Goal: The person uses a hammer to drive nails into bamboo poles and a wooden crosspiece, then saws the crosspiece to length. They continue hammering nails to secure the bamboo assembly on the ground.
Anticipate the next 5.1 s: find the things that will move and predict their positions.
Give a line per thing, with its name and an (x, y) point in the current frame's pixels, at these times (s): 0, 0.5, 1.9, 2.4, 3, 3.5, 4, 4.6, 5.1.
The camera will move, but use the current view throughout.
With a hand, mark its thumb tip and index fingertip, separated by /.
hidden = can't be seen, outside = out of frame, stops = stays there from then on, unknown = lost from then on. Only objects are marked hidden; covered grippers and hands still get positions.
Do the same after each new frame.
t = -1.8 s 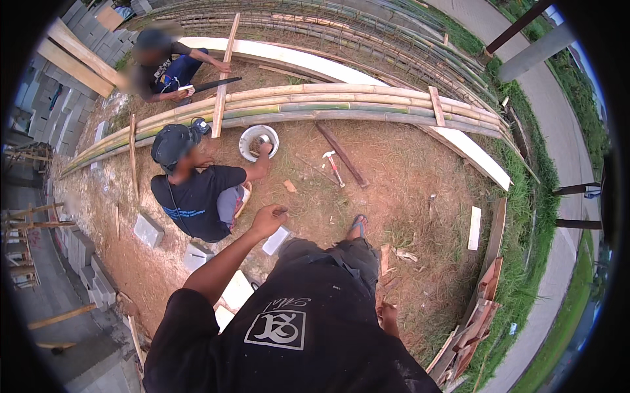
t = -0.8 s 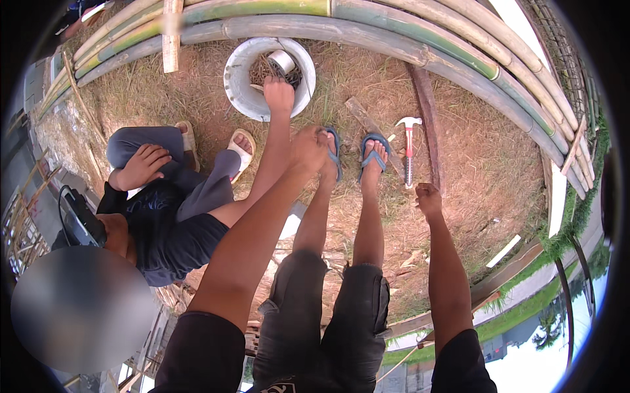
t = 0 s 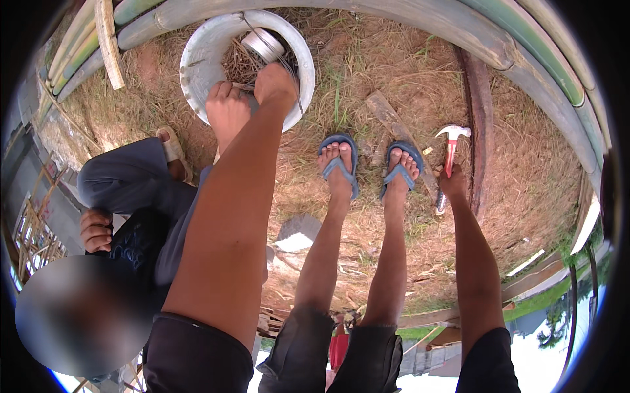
red-handled claw hammer: (449, 163) (448, 160) (452, 160) (483, 283) hidden (443, 350) (216, 371) (168, 350) (109, 313)
handful of nails: hidden hidden (254, 75) (166, 352) outside outside outside (180, 360) (118, 319)
left hand: (286, 77)/(278, 78) (285, 78)/(269, 77) (264, 82)/(250, 94) (128, 333)/(159, 349) outside outside outside (172, 357)/(179, 357) (114, 316)/(117, 318)
right hand: (442, 169)/(448, 165) (442, 167)/(449, 164) (445, 172)/(452, 171) (466, 280)/(469, 276) unknown

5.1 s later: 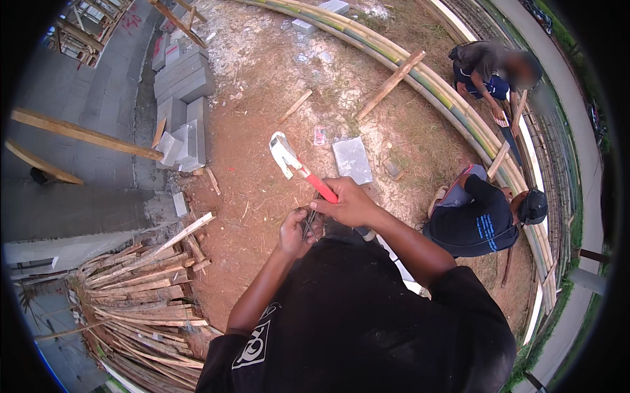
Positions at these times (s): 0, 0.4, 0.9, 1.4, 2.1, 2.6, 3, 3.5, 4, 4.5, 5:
red-handled claw hammer: (324, 191) (293, 40) outside outside outside outside outside outside (396, 23) (361, 61) (372, 87)
handful of nails: (308, 222) (280, 79) (281, 1) outside outside outside outside outside (405, 14) (416, 43) (414, 56)
left hand: (302, 208)/(315, 218) (278, 68)/(282, 77) outside/(283, 2) outside outside outside (413, 1)/outside (419, 1)/outside (407, 17)/(402, 16) (416, 47)/(414, 43) (415, 61)/(414, 60)
right hand: (312, 206)/(320, 205) (278, 48)/(282, 50) outside outside outside outside outside outside (396, 18)/(393, 19) (368, 65)/(365, 62) (380, 93)/(377, 95)

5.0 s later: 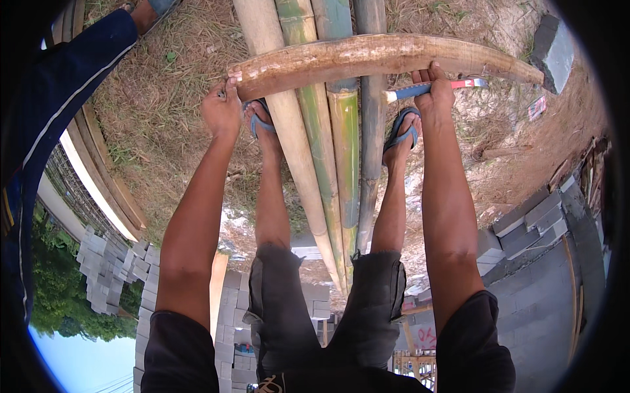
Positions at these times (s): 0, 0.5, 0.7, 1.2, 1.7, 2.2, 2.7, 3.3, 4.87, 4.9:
red-handled claw hammer: (436, 87) (441, 112) (419, 140) (350, 102) (357, 101) (361, 103) (362, 101) (363, 100) (369, 106) (368, 106)
handful of nails: (222, 94) (235, 88) (236, 89) (234, 78) (246, 86) (244, 88) (248, 91) (266, 86) (246, 66) (246, 67)
brown wooden crosspiece: (379, 54) (388, 55) (392, 56) (381, 61) (376, 60) (376, 60) (376, 60) (376, 60) (381, 65) (381, 64)
steel nail: hidden hidden hidden hidden (257, 70) (266, 79) (259, 73) (277, 69) (287, 83) (287, 83)
left hand: (234, 75)/(228, 80) (247, 77)/(241, 81) (248, 78)/(244, 82) (246, 67)/(235, 71) (256, 71)/(256, 68) (259, 74)/(257, 68) (264, 76)/(265, 70) (274, 72)/(275, 65) (264, 53)/(246, 65) (266, 53)/(249, 66)
right hand: (436, 61)/(431, 62) (441, 89)/(434, 98) (410, 124)/(407, 127) (344, 111)/(358, 113) (352, 110)/(364, 111) (353, 109)/(367, 111) (354, 108)/(367, 110) (356, 109)/(369, 110) (360, 115)/(370, 115) (361, 114)/(371, 115)

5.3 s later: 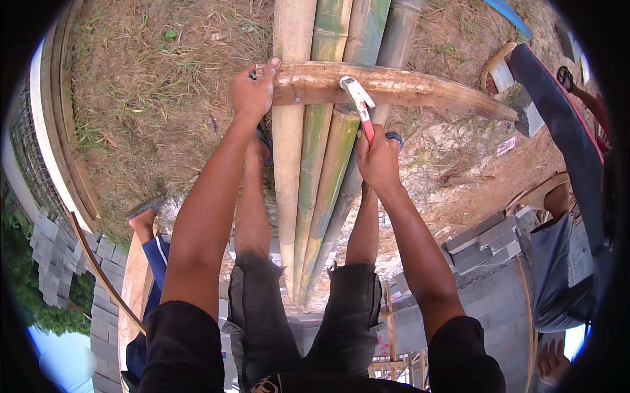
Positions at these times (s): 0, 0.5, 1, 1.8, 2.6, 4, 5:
red-handled claw hammer: (367, 128) (369, 127) (354, 153) (362, 236) (339, 179) (336, 145) (461, 227)
handful of nails: (253, 75) (257, 64) (261, 62) (259, 66) (258, 68) (259, 68) (164, 113)
brown wooden crosspiece: (392, 85) (386, 86) (388, 87) (385, 88) (391, 89) (400, 91) (364, 88)
left hand: (278, 60)/(253, 70) (263, 54)/(259, 72) (264, 54)/(259, 69) (263, 55)/(260, 71) (262, 55)/(261, 71) (263, 57)/(262, 70) (166, 97)/(166, 117)
right hand: (360, 134)/(369, 135) (361, 133)/(370, 135) (348, 157)/(354, 147) (330, 187)/(337, 180) (331, 190)/(337, 184) (334, 161)/(336, 155) (452, 268)/(427, 263)

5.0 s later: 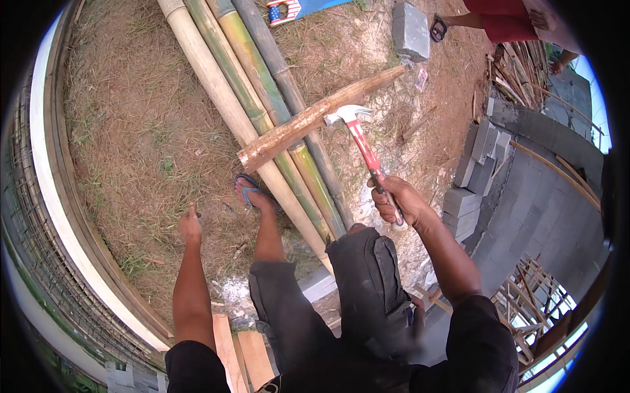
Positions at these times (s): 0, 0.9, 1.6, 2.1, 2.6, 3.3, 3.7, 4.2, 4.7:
red-handled claw hammer: (368, 157) (276, 192) (263, 238) (247, 184) (279, 208) (258, 193) (252, 208) (273, 229) (274, 212)
handful of nails: (196, 213) (136, 308) (86, 257) (85, 211) (111, 233) (170, 190) (209, 196) (226, 201) (257, 140)
left hand: (193, 202)/(198, 216) (140, 302)/(140, 311) (94, 253)/(91, 262) (94, 213)/(89, 221) (121, 229)/(116, 237) (172, 165)/(174, 177) (216, 170)/(216, 181) (239, 201)/(234, 205) (267, 156)/(266, 153)
right hand: (381, 177)/(370, 186) (254, 208)/(258, 211) (237, 228)/(242, 223) (229, 198)/(231, 202) (249, 214)/(249, 212) (236, 199)/(239, 202) (216, 217)/(217, 219) (234, 232)/(239, 234) (245, 213)/(244, 219)

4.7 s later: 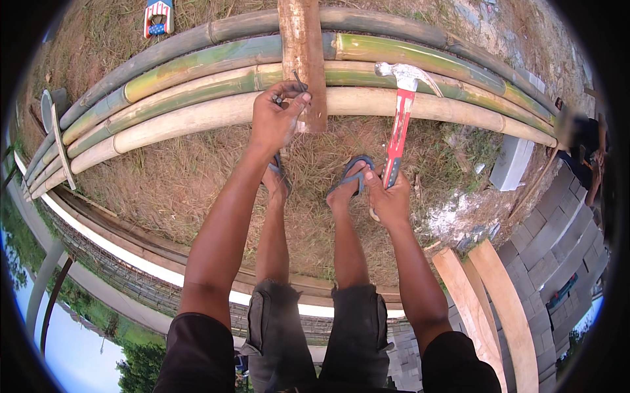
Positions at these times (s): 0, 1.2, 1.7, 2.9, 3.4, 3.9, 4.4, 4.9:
red-handled claw hammer: (398, 138) (366, 146) (350, 118) (331, 125) (403, 124) (386, 119) (389, 107) (398, 110)
handful of nails: (281, 99) (295, 76) (294, 78) (278, 287) (280, 193) (328, 157) (336, 163) (286, 39)
steel nail: (298, 81) (311, 68) (309, 71) hidden hidden (305, 72) stops
steel nail: hidden hidden hidden hidden hidden hidden (349, 154) (300, 32)
left hand: (312, 96)/(309, 94) (310, 75)/(308, 69) (308, 77)/(308, 66) (284, 282)/(276, 281) (279, 189)/(285, 180) (324, 143)/(334, 137) (340, 161)/(347, 144) (302, 38)/(298, 32)
right hand: (367, 174)/(373, 179) (344, 175)/(354, 167) (344, 169)/(350, 170) (333, 161)/(350, 159) (363, 156)/(361, 163) (346, 169)/(351, 170) (353, 154)/(357, 156) (362, 157)/(366, 164)

